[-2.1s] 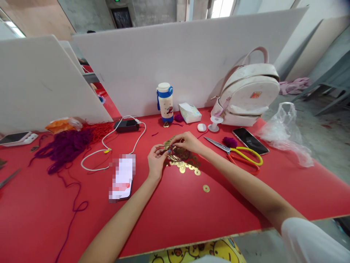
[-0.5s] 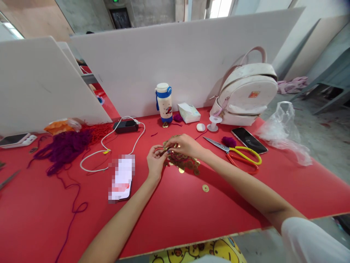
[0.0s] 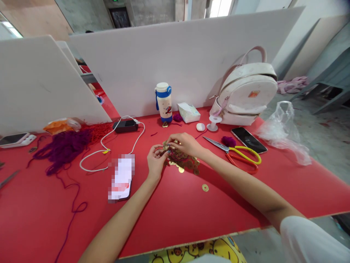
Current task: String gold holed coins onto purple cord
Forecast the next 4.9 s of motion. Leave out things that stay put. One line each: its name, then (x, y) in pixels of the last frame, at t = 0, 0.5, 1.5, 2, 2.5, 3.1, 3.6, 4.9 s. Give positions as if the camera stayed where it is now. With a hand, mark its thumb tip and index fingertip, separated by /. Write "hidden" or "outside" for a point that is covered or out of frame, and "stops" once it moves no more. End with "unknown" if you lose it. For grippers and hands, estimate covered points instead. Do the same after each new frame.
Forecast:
purple cord: (170, 149) (185, 131) (174, 149) (174, 147) (175, 138) (179, 139) (176, 144) (178, 141)
gold holed coin: (166, 149) (167, 151) (169, 151) (168, 149) (167, 149) (177, 150) (174, 154) (169, 152)
left hand: (170, 152)/(162, 148) (169, 152)/(163, 148) (171, 151)/(164, 148) (169, 150)/(165, 148) (168, 150)/(164, 148) (179, 157)/(176, 152) (175, 153)/(179, 158) (172, 151)/(173, 157)
right hand: (169, 145)/(168, 145) (201, 102)/(205, 105) (181, 158)/(167, 148) (174, 141)/(174, 148) (177, 131)/(180, 137) (179, 129)/(180, 136) (175, 134)/(176, 141) (184, 132)/(187, 137)

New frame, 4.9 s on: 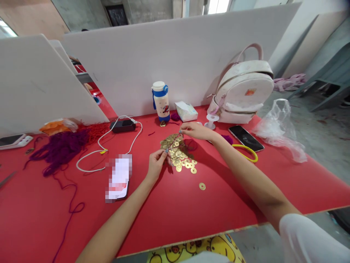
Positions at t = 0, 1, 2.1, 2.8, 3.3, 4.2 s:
purple cord: (175, 140) (176, 151) (182, 147) (176, 150) stops
right hand: (181, 131)/(184, 136) (181, 144)/(179, 146) (186, 134)/(186, 139) (175, 141)/(173, 145) (173, 140)/(174, 142) (178, 140)/(175, 142)

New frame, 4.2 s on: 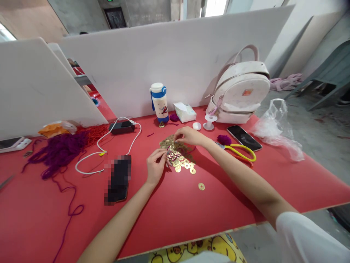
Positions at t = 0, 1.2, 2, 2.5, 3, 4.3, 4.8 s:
purple cord: (173, 153) (172, 153) (171, 153) (171, 152) (179, 131) (194, 120) (183, 137)
gold holed coin: (167, 151) (167, 150) (166, 150) (167, 151) (170, 153) (173, 155) (168, 152)
right hand: (177, 141)/(174, 143) (168, 146)/(167, 147) (168, 149)/(164, 148) (166, 143)/(167, 143) (197, 101)/(194, 102) (235, 79)/(234, 85) (181, 126)/(177, 125)

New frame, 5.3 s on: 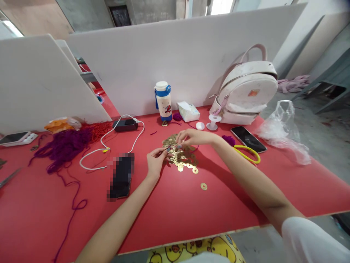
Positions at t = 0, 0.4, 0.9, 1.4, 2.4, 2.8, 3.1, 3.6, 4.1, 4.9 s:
purple cord: (176, 148) (180, 144) (188, 124) (191, 121) (202, 123) (175, 149) stops
right hand: (181, 146)/(181, 149) (180, 138)/(182, 141) (205, 114)/(205, 107) (220, 95)/(222, 88) (240, 79)/(238, 77) (175, 146)/(175, 146) (175, 150)/(173, 152) (173, 151)/(173, 152) (174, 149)/(174, 151) (176, 147)/(174, 148)

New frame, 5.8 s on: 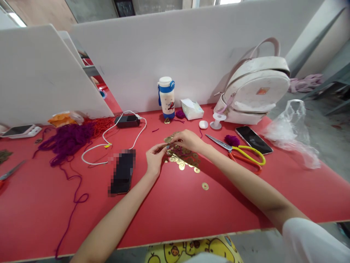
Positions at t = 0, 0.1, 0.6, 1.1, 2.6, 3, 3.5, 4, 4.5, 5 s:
purple cord: (172, 148) (172, 148) (171, 147) (170, 147) (172, 138) (183, 128) (197, 130) (173, 148) (177, 135) (177, 144)
gold holed coin: (168, 145) (168, 145) (168, 146) (166, 145) (166, 145) (165, 146) (166, 146) (166, 146) (166, 145) (176, 152)
left hand: (169, 146)/(168, 144) (169, 146)/(167, 144) (169, 146)/(167, 144) (167, 147)/(163, 144) (168, 147)/(163, 144) (168, 148)/(163, 144) (168, 147)/(164, 144) (166, 146)/(161, 143) (167, 146)/(162, 144) (176, 152)/(180, 149)
right hand: (173, 143)/(169, 144) (172, 143)/(169, 145) (173, 144)/(169, 146) (172, 147)/(166, 148) (174, 129)/(173, 133) (198, 100)/(197, 105) (230, 87)/(226, 92) (174, 151)/(166, 143) (183, 128)/(187, 134) (177, 137)/(184, 144)

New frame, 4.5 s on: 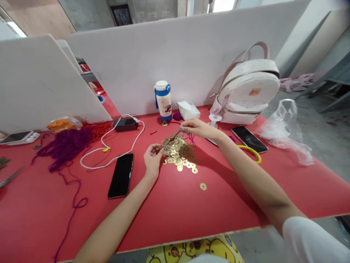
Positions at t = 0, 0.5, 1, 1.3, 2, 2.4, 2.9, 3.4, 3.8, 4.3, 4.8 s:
purple cord: (174, 137) (174, 146) (172, 145) (171, 145) (170, 149) (170, 148) (169, 149) (170, 146) (170, 145) (170, 145) (172, 143)
gold holed coin: (164, 148) (173, 154) (169, 153) (168, 155) (169, 155) (170, 157) (169, 158) (169, 155) stops
left hand: (165, 149)/(160, 147) (174, 154)/(177, 150) (170, 152)/(173, 159) (169, 151)/(174, 153) (167, 148)/(171, 153) (176, 154)/(174, 157) (168, 150)/(172, 147) (169, 149)/(171, 152) (167, 149)/(172, 152) (168, 149)/(173, 152) (171, 150)/(175, 154)
right hand: (179, 130)/(184, 136) (173, 139)/(180, 146) (173, 139)/(181, 143) (174, 137)/(182, 140) (171, 142)/(178, 146) (170, 141)/(178, 145) (171, 140)/(179, 145) (171, 138)/(180, 141) (172, 137)/(180, 140) (171, 136)/(179, 141) (172, 131)/(179, 137)

